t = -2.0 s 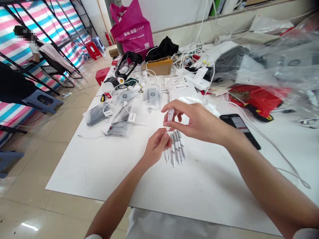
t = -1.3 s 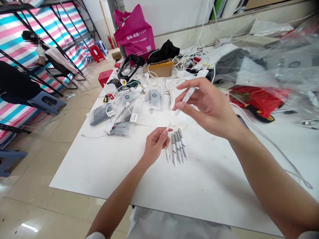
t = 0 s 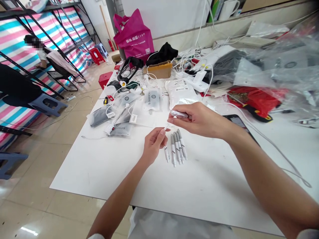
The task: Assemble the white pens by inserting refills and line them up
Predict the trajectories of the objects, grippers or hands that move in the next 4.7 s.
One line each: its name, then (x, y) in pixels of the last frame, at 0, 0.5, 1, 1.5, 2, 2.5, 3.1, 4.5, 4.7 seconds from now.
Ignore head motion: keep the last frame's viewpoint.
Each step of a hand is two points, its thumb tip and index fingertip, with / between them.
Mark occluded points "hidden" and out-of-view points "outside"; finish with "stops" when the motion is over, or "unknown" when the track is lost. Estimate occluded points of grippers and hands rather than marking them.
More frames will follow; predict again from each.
white pen with grey grip: (176, 115) (177, 115) (173, 119) (175, 113) (166, 122) (178, 136) (180, 141) (180, 144) (179, 140)
left hand: (164, 130)/(170, 131) (164, 130)/(169, 131) (164, 130)/(170, 132) (164, 130)/(171, 133) (164, 130)/(169, 137) (174, 142)/(183, 135) (177, 143)/(179, 140) (178, 146)/(181, 142) (178, 143)/(175, 134)
right hand: (168, 120)/(178, 124) (168, 120)/(177, 123) (166, 123)/(178, 126) (173, 101)/(175, 108) (160, 115)/(166, 116) (180, 134)/(184, 134) (185, 144)/(181, 143) (182, 147)/(183, 146) (184, 143)/(185, 143)

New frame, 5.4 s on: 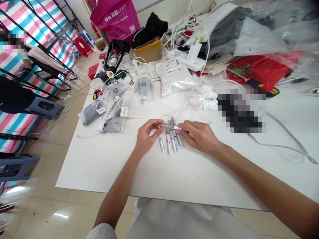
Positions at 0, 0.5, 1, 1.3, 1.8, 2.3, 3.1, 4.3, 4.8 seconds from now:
white pen with grey grip: (174, 127) (175, 129) (177, 130) (187, 117) (209, 114) (205, 113) (194, 114) (179, 131) (179, 131)
white pen with grey grip: (161, 141) (161, 141) (161, 141) (161, 141) (159, 137) (156, 135) (160, 124) (172, 128) (173, 128)
left hand: (165, 128)/(163, 123) (164, 127)/(163, 126) (164, 131)/(165, 129) (166, 130)/(167, 127) (161, 130)/(158, 125) (157, 127)/(157, 122) (146, 119)/(147, 118) (163, 128)/(163, 128) (164, 128)/(161, 129)
right hand: (179, 131)/(178, 131) (179, 131)/(177, 131) (178, 127)/(182, 138) (192, 111)/(188, 117) (230, 93)/(223, 112) (223, 91)/(216, 108) (191, 116)/(191, 116) (180, 130)/(176, 132) (181, 130)/(179, 132)

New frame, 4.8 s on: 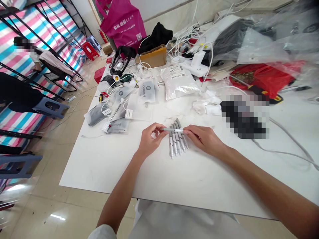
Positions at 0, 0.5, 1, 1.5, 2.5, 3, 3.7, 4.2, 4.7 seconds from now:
white pen with grey grip: (177, 131) (177, 130) (178, 131) (176, 132) (176, 130) (176, 129) (183, 133) stops
left hand: (169, 131)/(166, 132) (170, 132)/(167, 126) (175, 137)/(176, 130) (170, 132)/(172, 132) (169, 134)/(171, 132) (169, 133)/(170, 132) (177, 140)/(182, 136) (182, 141)/(185, 144) (182, 143)/(186, 139)
right hand: (185, 133)/(183, 135) (185, 134)/(181, 134) (185, 134)/(180, 131) (186, 132)/(179, 131) (188, 128)/(184, 128) (190, 128)/(183, 128) (184, 138)/(190, 125) (188, 137)/(194, 120) (191, 135)/(198, 121)

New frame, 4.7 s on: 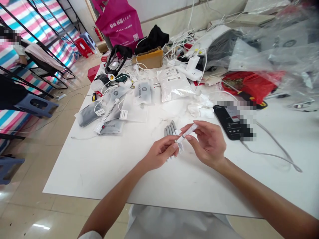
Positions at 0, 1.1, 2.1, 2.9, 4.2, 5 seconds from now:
white pen with grey grip: (181, 136) (182, 134) (182, 135) (175, 137) (173, 138) (172, 136)
left hand: (178, 146)/(182, 141) (174, 140)/(178, 141) (174, 140)/(177, 140) (170, 141)/(177, 133) (170, 140)/(171, 137) (172, 142)/(170, 130)
right hand: (186, 138)/(195, 124) (186, 133)/(183, 131) (189, 131)/(183, 123) (176, 138)/(178, 136) (175, 141)/(175, 139) (175, 140)/(175, 138)

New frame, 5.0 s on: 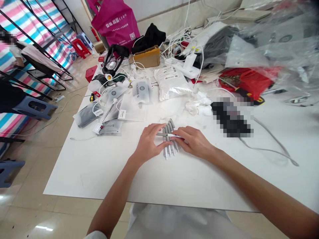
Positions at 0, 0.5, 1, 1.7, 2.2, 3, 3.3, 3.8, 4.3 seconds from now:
white pen with grey grip: (170, 135) (171, 132) (174, 132) (198, 123) (203, 119) (193, 116) (177, 132) (175, 138) (177, 138)
left hand: (170, 140)/(168, 128) (165, 134)/(164, 128) (164, 131)/(163, 130) (165, 132)/(166, 133) (163, 130)/(163, 131) (186, 162)/(183, 134) (183, 155)/(181, 136) (183, 152)/(181, 134) (181, 155)/(181, 139)
right hand: (173, 139)/(173, 137) (175, 136)/(174, 135) (175, 135)/(174, 135) (212, 103)/(203, 115) (221, 101)/(216, 117) (194, 117)/(189, 117) (175, 136)/(173, 131) (180, 142)/(171, 130) (183, 143)/(180, 135)

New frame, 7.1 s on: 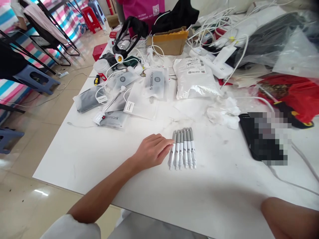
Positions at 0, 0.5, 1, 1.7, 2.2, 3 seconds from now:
white pen with grey grip: (172, 149) (172, 149) (172, 149) (172, 149) (166, 146) (162, 139)
left hand: (169, 145)/(174, 146) (171, 149)/(176, 146) (170, 148)/(172, 149) (174, 151)/(169, 151) (165, 147)/(163, 148) (168, 142)/(167, 142)

